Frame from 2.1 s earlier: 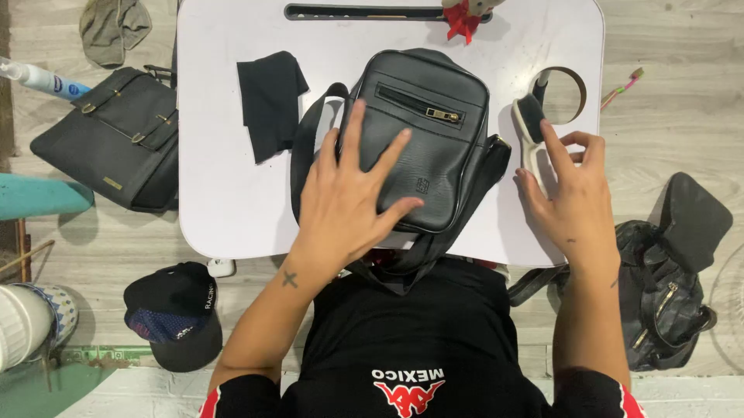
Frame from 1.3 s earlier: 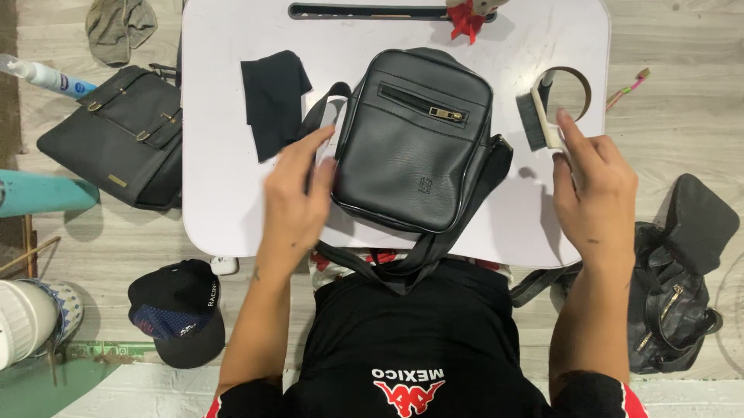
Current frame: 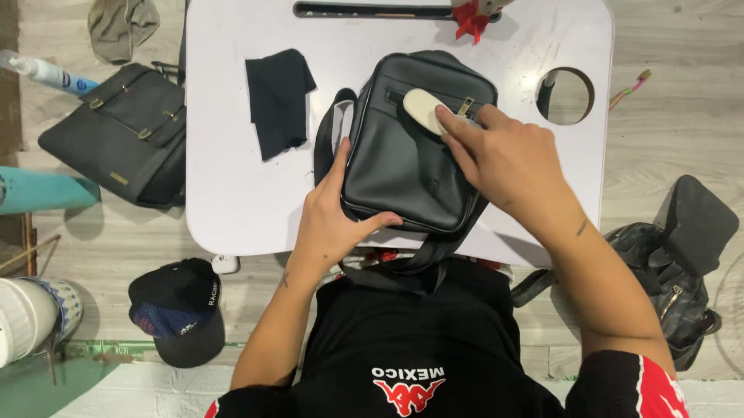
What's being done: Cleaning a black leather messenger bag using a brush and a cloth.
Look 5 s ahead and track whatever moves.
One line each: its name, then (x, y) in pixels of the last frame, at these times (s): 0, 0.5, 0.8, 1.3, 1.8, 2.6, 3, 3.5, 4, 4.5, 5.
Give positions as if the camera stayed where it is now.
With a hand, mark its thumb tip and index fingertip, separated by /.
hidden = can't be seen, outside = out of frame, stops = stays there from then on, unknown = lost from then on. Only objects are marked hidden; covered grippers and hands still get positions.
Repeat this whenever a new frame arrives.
black leather zip-pocket messenger bag: (420, 142) (449, 150) (445, 150) stops
white and grey cleaning brush: (453, 128) (479, 114) (470, 109) (485, 100) (495, 140) (491, 182) (476, 94) (455, 154) (473, 148) (505, 98) (500, 100)
left hand: (407, 227)/(346, 136) (413, 75)/(410, 42) (407, 70)/(418, 69) (412, 71)/(419, 70) (412, 74)/(419, 71) (411, 72)/(418, 70) (396, 52)/(404, 82) (401, 60)/(397, 80) stops
right hand: (453, 147)/(439, 121) (483, 120)/(471, 105) (468, 116)/(464, 96) (485, 110)/(481, 82) (507, 143)/(487, 135) (496, 166)/(480, 166) (482, 100)/(490, 66) (467, 172)/(448, 141) (487, 157)/(466, 139) (523, 78)/(534, 40) (532, 73)/(521, 79)

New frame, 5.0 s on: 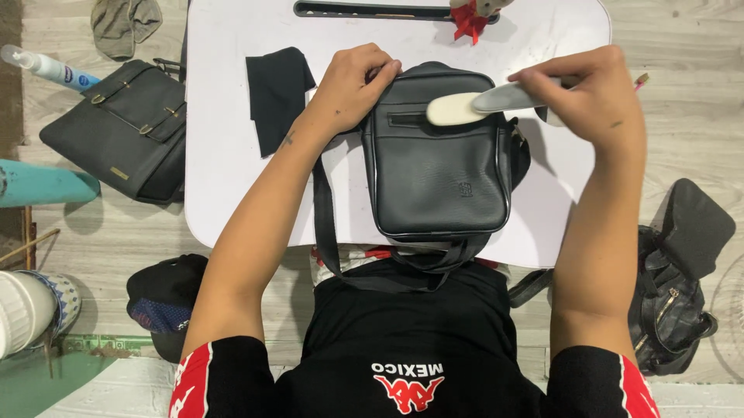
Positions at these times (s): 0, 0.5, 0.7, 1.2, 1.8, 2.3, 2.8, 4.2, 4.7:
white and grey cleaning brush: (494, 101) (493, 103) (444, 114) (452, 100) (556, 51) (493, 80) (496, 80) (451, 125) (436, 138)
left hand: (397, 63)/(395, 82) (398, 63)/(395, 82) (396, 64)/(395, 81) (396, 62)/(393, 83) (462, 113)/(456, 102) (449, 113)/(421, 127) (401, 79)/(380, 86) (400, 84)/(423, 63) (397, 81)/(421, 63)
right hand: (525, 75)/(514, 80) (523, 76)/(511, 84) (468, 94)/(457, 95) (480, 87)/(475, 77) (572, 72)/(541, 46) (475, 102)/(463, 58) (482, 102)/(490, 35) (447, 136)/(437, 108) (431, 147)/(422, 115)

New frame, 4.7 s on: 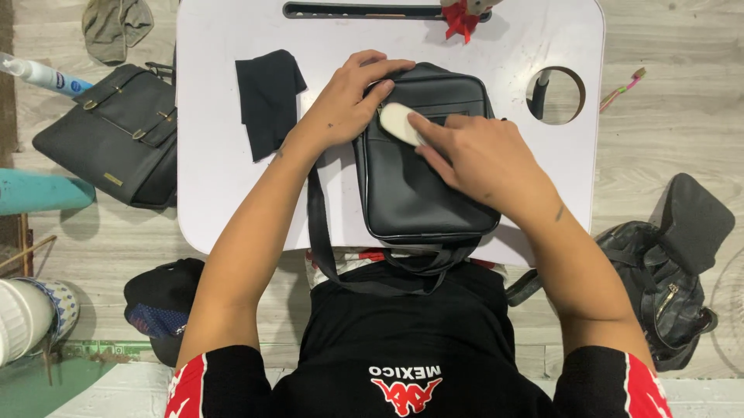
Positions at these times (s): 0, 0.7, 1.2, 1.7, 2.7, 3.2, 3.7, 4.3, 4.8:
white and grey cleaning brush: (428, 139) (453, 99) (473, 134) (475, 153) (480, 74) (456, 102) (429, 122) (427, 114) (434, 108)
left hand: (387, 83)/(411, 64) (381, 80)/(404, 62) (383, 73)/(406, 65) (383, 74)/(406, 67) (370, 115)/(376, 113) (397, 110)/(400, 105) (402, 119)/(402, 81) (392, 119)/(394, 81) (389, 128)/(395, 79)
right hand: (422, 149)/(413, 117) (451, 108)/(446, 66) (472, 142)/(453, 117) (474, 165)/(455, 146) (459, 95)/(497, 87) (444, 110)/(452, 97) (427, 116)/(408, 109) (430, 118)/(430, 115) (435, 116)/(450, 111)

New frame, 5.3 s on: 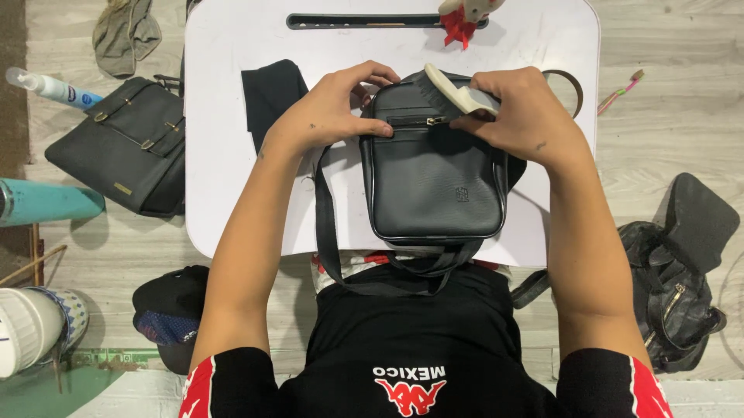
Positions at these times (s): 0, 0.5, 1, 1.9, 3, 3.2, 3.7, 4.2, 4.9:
white and grey cleaning brush: (465, 98) (522, 84) (469, 102) (477, 100) (506, 81) (498, 86) (495, 95) (543, 68) (491, 73)
black cloth: (271, 100) (271, 100) (271, 100) (271, 100) (271, 100) (271, 100) (279, 114) (325, 60) (406, 93)
left hand: (390, 133)/(397, 88) (392, 133)/(397, 85) (387, 132)/(395, 87) (387, 129)/(399, 82) (386, 126)/(391, 80) (290, 36)/(290, 18) (279, 95)/(268, 81) (310, 34)/(291, 8) (377, 74)/(380, 66)
right hand: (457, 124)/(486, 115) (501, 113)/(537, 110) (460, 126)/(461, 98) (477, 121)/(474, 107) (490, 114)/(504, 118) (495, 107)/(528, 111) (502, 112)/(512, 114) (553, 92)/(539, 64) (504, 88)/(502, 41)

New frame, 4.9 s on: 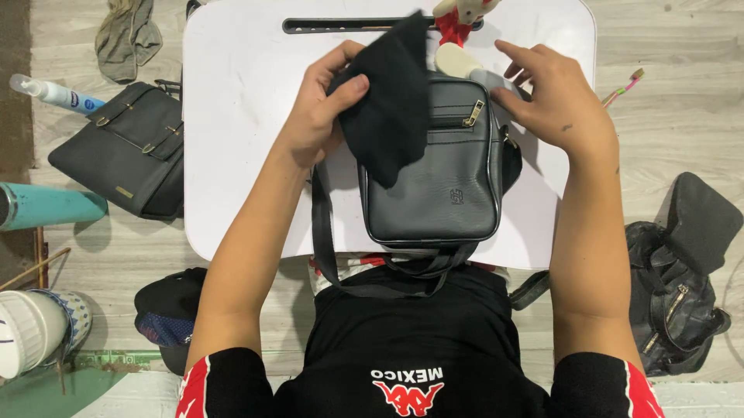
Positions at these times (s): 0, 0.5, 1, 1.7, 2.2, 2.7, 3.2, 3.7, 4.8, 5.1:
white and grey cleaning brush: (482, 78) (485, 78) (485, 78) (485, 78) (485, 78) (485, 78) (485, 78) (485, 78) (483, 83) (496, 90)
black cloth: (387, 102) (410, 165) (435, 110) (433, 155) (429, 164) (430, 122) (425, 156) (421, 147) (417, 175) (420, 144)
left hand: (367, 80)/(371, 72) (415, 146)/(428, 123) (387, 105)/(410, 82) (427, 141)/(436, 101) (438, 145)/(431, 97) (417, 122)/(433, 97) (406, 162)/(430, 148) (412, 138)/(420, 119) (411, 200)/(418, 193) (393, 158)/(408, 134)
right hand: (498, 92)/(495, 45) (441, 144)/(437, 127) (467, 111)/(469, 99) (431, 147)/(433, 128) (428, 155)/(436, 141) (445, 111)/(462, 111) (453, 163)/(446, 151) (448, 149)/(439, 129) (499, 106)/(493, 78) (507, 119)/(527, 106)

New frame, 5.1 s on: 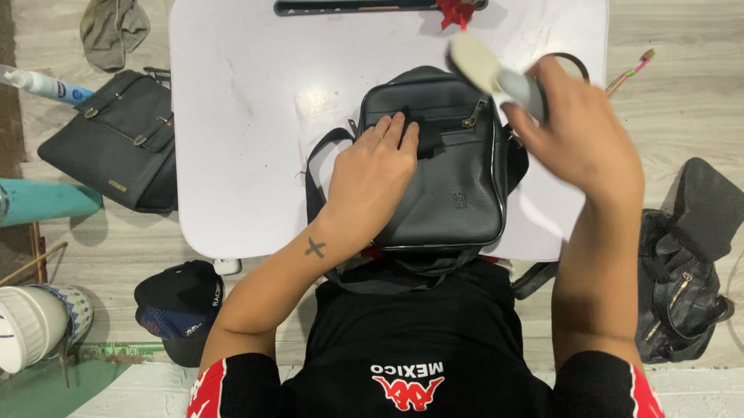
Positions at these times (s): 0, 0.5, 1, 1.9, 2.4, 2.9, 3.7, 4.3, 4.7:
white and grey cleaning brush: (503, 80) (493, 224) (491, 224) (488, 231) (517, 198) (471, 154) (412, 223) (412, 198) (464, 212)
black cloth: (421, 137) (438, 187) (412, 127) (407, 233) (315, 113) (297, 118) stops
left hand: (392, 151)/(408, 126) (431, 205)/(443, 195) (385, 140)/(406, 119) (386, 244)/(407, 230) (320, 134)/(314, 95) (408, 247)/(377, 156) stops
right hand: (512, 109)/(533, 94) (449, 236)/(491, 226) (444, 232)/(487, 225) (442, 220)/(482, 227) (532, 219)/(527, 196) (491, 166)/(486, 129) (445, 236)/(420, 206) (437, 207)/(423, 179) (485, 223)/(475, 191)

